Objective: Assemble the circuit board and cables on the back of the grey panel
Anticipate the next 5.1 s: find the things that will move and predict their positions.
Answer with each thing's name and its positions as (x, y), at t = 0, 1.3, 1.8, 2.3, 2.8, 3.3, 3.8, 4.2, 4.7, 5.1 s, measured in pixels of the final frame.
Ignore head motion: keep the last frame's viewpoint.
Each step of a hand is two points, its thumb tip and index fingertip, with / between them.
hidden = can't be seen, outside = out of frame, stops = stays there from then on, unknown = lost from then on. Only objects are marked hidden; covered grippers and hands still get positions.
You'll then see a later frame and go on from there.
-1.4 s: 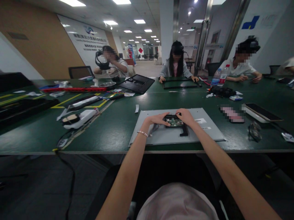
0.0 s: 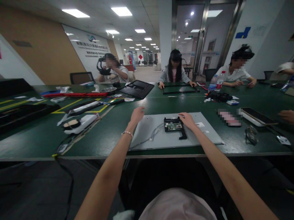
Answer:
white tape strip: hidden (137, 113) (144, 119) (155, 129) (155, 129) (156, 130) (157, 131) (157, 131) (159, 132) (124, 122)
left hand: (143, 112)/(145, 108) (135, 115)/(138, 115) (152, 127)/(156, 125) (158, 130)/(158, 126) (154, 133)/(156, 127) (154, 135)/(159, 132) (156, 134)/(159, 133) (156, 134)/(158, 132) stops
right hand: (181, 116)/(178, 115) (181, 116)/(178, 115) (177, 117)/(174, 115) (173, 121)/(169, 118) (160, 131)/(159, 132) (161, 134)/(159, 135) (162, 135)/(160, 137) (162, 140)/(160, 139) (164, 146)/(161, 140) (203, 130)/(201, 124)

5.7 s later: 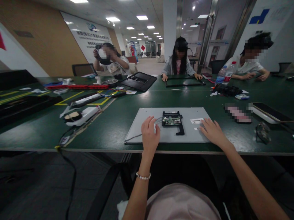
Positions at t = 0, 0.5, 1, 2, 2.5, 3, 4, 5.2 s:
grey metal panel: (173, 125) (155, 120) (141, 117) (139, 117) (139, 117) (139, 117) (148, 118) (164, 120)
circuit board in black bracket: (172, 120) (172, 120) (172, 120) (135, 108) stops
white tape strip: (122, 116) (122, 116) (122, 116) (122, 116) (124, 113) (130, 108) (137, 101) (137, 101)
left hand: (156, 125)/(157, 120) (157, 126)/(160, 122) (158, 127)/(161, 123) (142, 110)/(141, 107) (122, 116)/(122, 113) (133, 97)/(131, 97) (122, 108)/(117, 107) (134, 109)/(130, 110)
right hand: (202, 128)/(202, 121) (177, 124)/(175, 118) (163, 120)/(162, 115) (161, 119)/(161, 115) (162, 120)/(161, 115) (161, 120)/(161, 115) (172, 118)/(171, 114) (191, 106)/(193, 104)

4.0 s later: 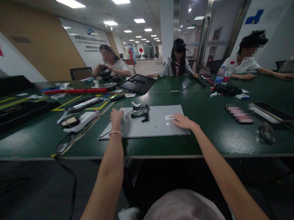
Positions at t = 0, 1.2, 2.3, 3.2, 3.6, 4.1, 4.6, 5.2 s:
grey metal panel: (148, 122) (164, 123) (175, 124) (178, 125) stops
circuit board in black bracket: (140, 112) (140, 112) (140, 112) (140, 112) (166, 114) (170, 116) (176, 119) (177, 119)
left hand: (122, 112)/(117, 111) (134, 113)/(129, 113) (143, 114)/(140, 116) stops
right hand: (173, 121)/(172, 116) (191, 108)/(193, 105) (192, 113)/(195, 111) (189, 113)/(190, 110) (173, 114)/(171, 109) (174, 118)/(174, 117) (180, 123)/(182, 121) (180, 125)/(178, 110)

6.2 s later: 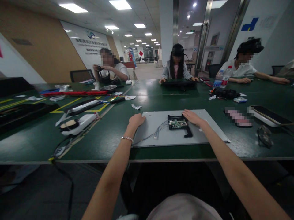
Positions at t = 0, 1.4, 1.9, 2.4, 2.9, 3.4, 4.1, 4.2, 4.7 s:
left hand: (144, 117)/(141, 119) (138, 107)/(140, 108) (138, 109)/(141, 108) (158, 109)/(161, 109) (170, 115)/(173, 113) (172, 116)/(175, 113) (171, 115)/(175, 111) (170, 115)/(173, 110) (161, 117)/(162, 118)
right hand: (182, 113)/(181, 112) (182, 115)/(180, 113) (182, 116)/(180, 114) (183, 114)/(180, 111) (175, 116)/(172, 113) (176, 115)/(175, 114) (176, 114)/(174, 115) (176, 113)/(174, 114) (183, 115)/(180, 114)

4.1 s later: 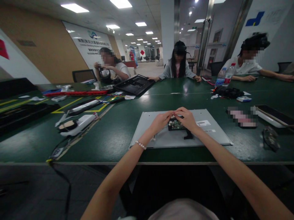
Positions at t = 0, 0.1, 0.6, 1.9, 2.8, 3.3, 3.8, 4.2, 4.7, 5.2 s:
white tape strip: hidden hidden hidden (158, 115) (159, 116) (160, 119) (160, 117) (162, 126) (160, 127) (160, 128)
left hand: (171, 116)/(174, 112) (169, 116)/(173, 111) (160, 118)/(162, 118) (173, 127)/(174, 116) (157, 118)/(159, 111) (157, 117)/(160, 112) (156, 113)/(158, 113) (158, 122)/(160, 121) (157, 124)/(159, 123) (155, 125)/(159, 125)
right hand: (175, 115)/(173, 116) (176, 114)/(173, 115) (183, 115)/(180, 115) (180, 116)/(178, 117) (183, 114)/(180, 113) (184, 114)/(181, 114) (181, 115)/(176, 113) (174, 124)/(167, 121) (167, 137)/(160, 134) (166, 137)/(162, 136)

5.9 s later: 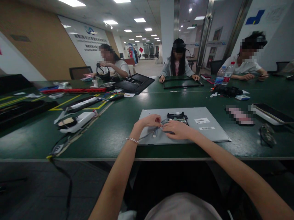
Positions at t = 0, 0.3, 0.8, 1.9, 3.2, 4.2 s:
grey metal panel: (178, 126) (178, 126) (178, 126) (178, 126) (167, 125) (143, 121)
left hand: (160, 127)/(159, 124) (161, 128)/(160, 124) (161, 128)/(161, 126) (160, 123)/(158, 116) (159, 123)/(160, 118) (159, 125)/(160, 120)
right hand: (167, 134)/(162, 135) (167, 136)/(164, 136) (167, 137)/(167, 137) (194, 117)/(195, 109) (194, 127)/(190, 119) (165, 124)/(166, 117)

